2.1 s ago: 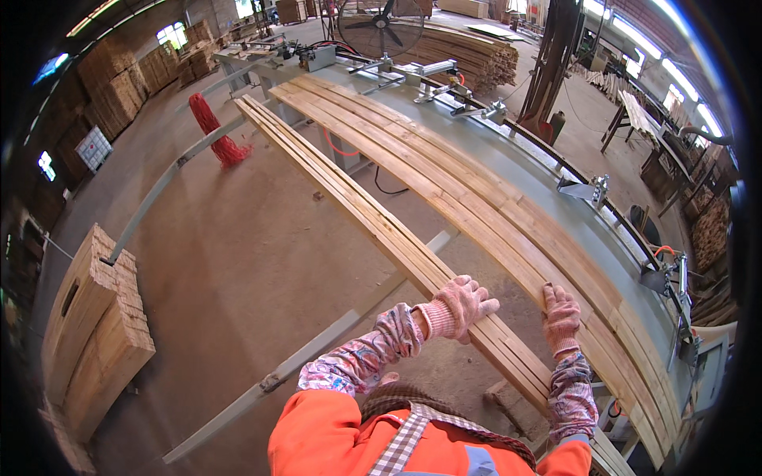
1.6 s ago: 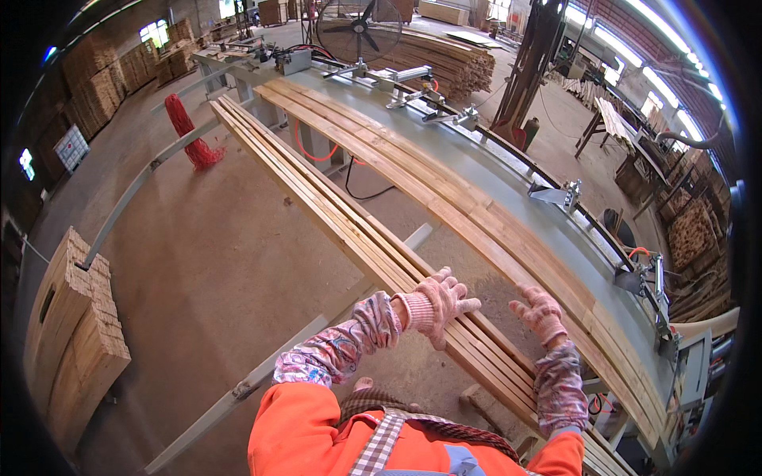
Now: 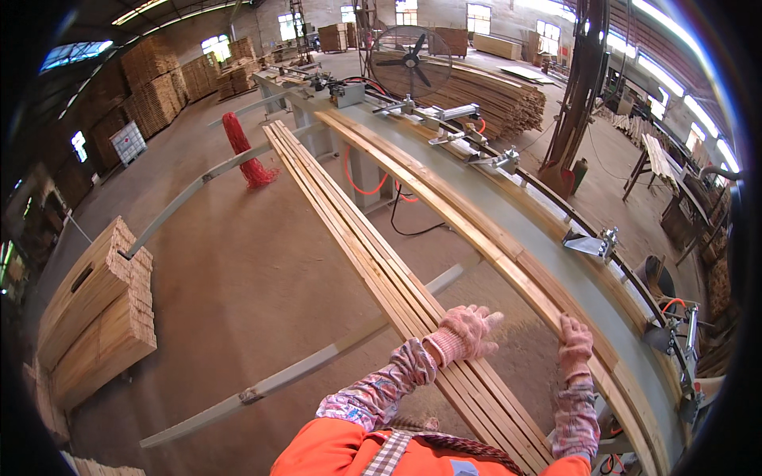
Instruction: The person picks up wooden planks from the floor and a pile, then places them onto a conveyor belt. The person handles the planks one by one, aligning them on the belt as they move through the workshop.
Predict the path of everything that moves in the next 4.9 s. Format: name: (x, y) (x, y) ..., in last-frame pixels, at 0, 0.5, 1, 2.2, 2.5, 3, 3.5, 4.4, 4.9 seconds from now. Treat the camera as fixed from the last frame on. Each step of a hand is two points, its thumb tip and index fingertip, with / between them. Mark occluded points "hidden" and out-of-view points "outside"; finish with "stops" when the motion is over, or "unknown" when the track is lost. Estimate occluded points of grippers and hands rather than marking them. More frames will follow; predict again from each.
bundle of long wooden planks: (423, 321) (430, 323) (429, 320) (526, 433) (554, 465) (562, 472) (562, 474) (562, 475) (549, 471)
long wooden plank: (510, 271) (453, 314) hidden hidden hidden hidden hidden hidden hidden
long wooden plank: (524, 261) (524, 261) (520, 273) (539, 408) hidden hidden hidden hidden hidden
left hand: (498, 346)/(497, 317) (501, 347)/(485, 329) (499, 340)/(493, 311) (483, 337)/(470, 324) (533, 406)/(540, 402) (547, 426)/(546, 420) (549, 425)/(548, 420) (548, 427)/(550, 417) (533, 417)/(529, 415)
right hand: (566, 341)/(565, 319) (537, 384)/(532, 366) (567, 335)/(568, 308) outside outside outside outside outside outside

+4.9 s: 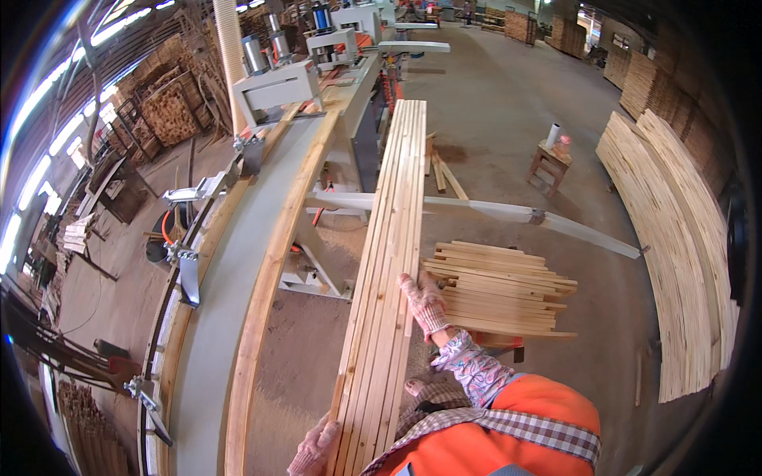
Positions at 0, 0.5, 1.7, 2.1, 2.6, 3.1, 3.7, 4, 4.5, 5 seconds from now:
bundle of long wooden planks: (375, 351) (372, 346) (375, 343) (370, 345) (371, 343) (372, 341) (368, 339) (368, 339) (369, 340) (362, 336)
long wooden plank: (252, 333) (250, 348) (345, 339) hidden hidden hidden hidden hidden hidden hidden
long wooden plank: (181, 324) (181, 324) (181, 324) (250, 342) (328, 363) (309, 344) (305, 342) (340, 342) (343, 347) (348, 331)
left hand: (335, 427)/(335, 418) (257, 414)/(230, 389) (316, 439)/(277, 411) (245, 420)/(224, 398) (278, 427)/(291, 432) (266, 411)/(282, 427) (275, 412)/(284, 424) (298, 420)/(299, 412) (308, 424)/(310, 414) (304, 429)/(299, 422)
right hand: (403, 278)/(423, 258) (332, 380)/(320, 357) (332, 378)/(320, 357) (330, 379)/(319, 357) (331, 376)/(320, 355) (330, 376)/(319, 358) (332, 375)/(322, 361) (330, 377)/(320, 362) stops

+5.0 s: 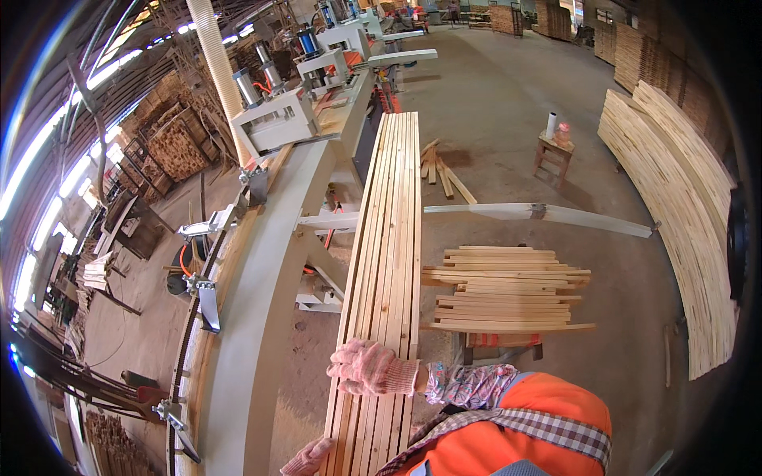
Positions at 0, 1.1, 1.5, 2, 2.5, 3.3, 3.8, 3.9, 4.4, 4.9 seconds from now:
bundle of long wooden planks: (376, 347) (378, 364) (367, 375) (375, 362) (372, 363) (377, 351) (372, 358) (374, 359) (368, 440) outside
long wooden plank: hidden (248, 359) (264, 382) (322, 359) (331, 361) hidden hidden hidden hidden hidden
left hand: (327, 442)/(323, 435) (338, 454)/(333, 444) (282, 439)/(247, 418) (305, 449)/(306, 447) (332, 458)/(325, 450) (340, 470)/(321, 448) (322, 440)/(325, 434) (324, 440)/(326, 433) (340, 439)/(341, 424) (339, 464)/(339, 463)
right hand: (343, 385)/(332, 371) (331, 396)/(328, 383) (332, 392)/(324, 381) (328, 394)/(321, 382) (330, 393)/(321, 380) (331, 390)/(323, 379) (323, 393)/(322, 381) (324, 393)/(323, 381) (331, 372)/(327, 368) (334, 362)/(333, 357)

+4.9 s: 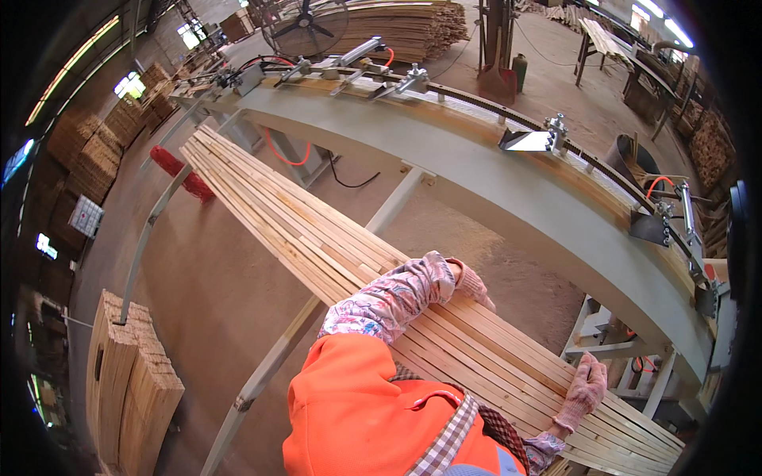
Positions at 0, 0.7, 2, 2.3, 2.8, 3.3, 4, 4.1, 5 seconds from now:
bundle of long wooden planks: (446, 327) (460, 347) (571, 411) (571, 403) (564, 394) (564, 396) (543, 385) stops
long wooden plank: hidden (518, 206) (591, 353) (586, 354) (585, 354) hidden hidden hidden hidden
left hand: (484, 310)/(476, 304) (488, 305)/(490, 285) (522, 295)/(516, 286) (505, 300)/(515, 294) (500, 302)/(511, 302) (495, 308)/(508, 308) (503, 318)/(508, 316) (504, 317)/(508, 315) (512, 309)/(509, 303)
right hand: (589, 361)/(590, 359) (584, 360)/(586, 358) (583, 352)/(589, 350) (579, 346)/(586, 343) (580, 349)/(585, 346) (575, 352)/(588, 347) (556, 348)/(555, 351) stops

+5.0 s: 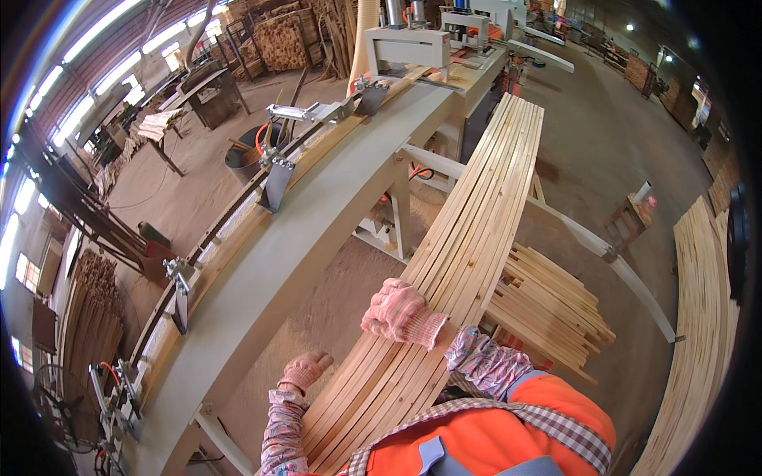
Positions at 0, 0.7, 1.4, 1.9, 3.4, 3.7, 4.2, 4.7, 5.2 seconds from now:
bundle of long wooden planks: (407, 333) (407, 340) (411, 337) (352, 420) (353, 424) (353, 424) (352, 427) (429, 322) (427, 315)
long wooden plank: hidden hidden hidden hidden (235, 378) (258, 400) (273, 402) (376, 302) (380, 295)
left hand: (332, 360)/(329, 357) (331, 363)/(327, 363) (332, 362)/(329, 361) (333, 352)/(331, 354) (288, 326)/(263, 321) (321, 349)/(299, 350) (324, 353)/(323, 354) (324, 378)/(323, 368) (327, 379)/(325, 369)
right hand: (371, 326)/(370, 325) (370, 324)/(373, 320) (373, 322)/(375, 318) (375, 316)/(375, 311) (384, 303)/(376, 298) (384, 302)/(377, 296) (378, 311)/(372, 304) (368, 326)/(368, 321) (368, 321)/(368, 311)

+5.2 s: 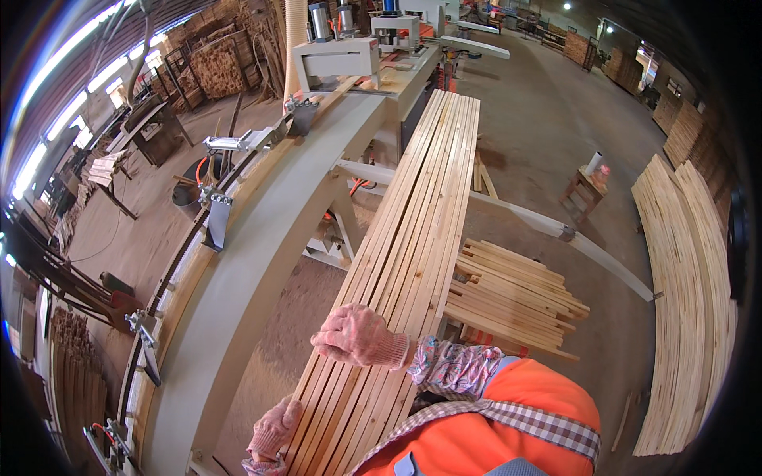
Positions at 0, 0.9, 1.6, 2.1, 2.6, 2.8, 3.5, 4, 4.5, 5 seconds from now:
bundle of long wooden planks: (381, 333) (320, 468) (322, 462) (332, 441) (365, 363) (380, 335) (376, 322) (372, 319) (368, 321) (368, 325)
long wooden plank: hidden hidden hidden (217, 426) (266, 325) (297, 314) (327, 300) hidden hidden hidden
left hand: (297, 411)/(294, 401) (321, 389)/(310, 393) (306, 390)/(303, 384) (264, 361)/(243, 355) (256, 376)/(238, 351) (271, 398)/(267, 386) (280, 412)/(280, 399) (280, 397)/(272, 381) (283, 392)/(279, 383) (279, 392)/(279, 387)
right hand: (321, 351)/(319, 341) (339, 330)/(327, 321) (338, 327)/(327, 320) (339, 332)/(327, 326) (328, 348)/(320, 337) (324, 350)/(317, 340) (321, 357)/(308, 339) (312, 345)/(316, 337) stops

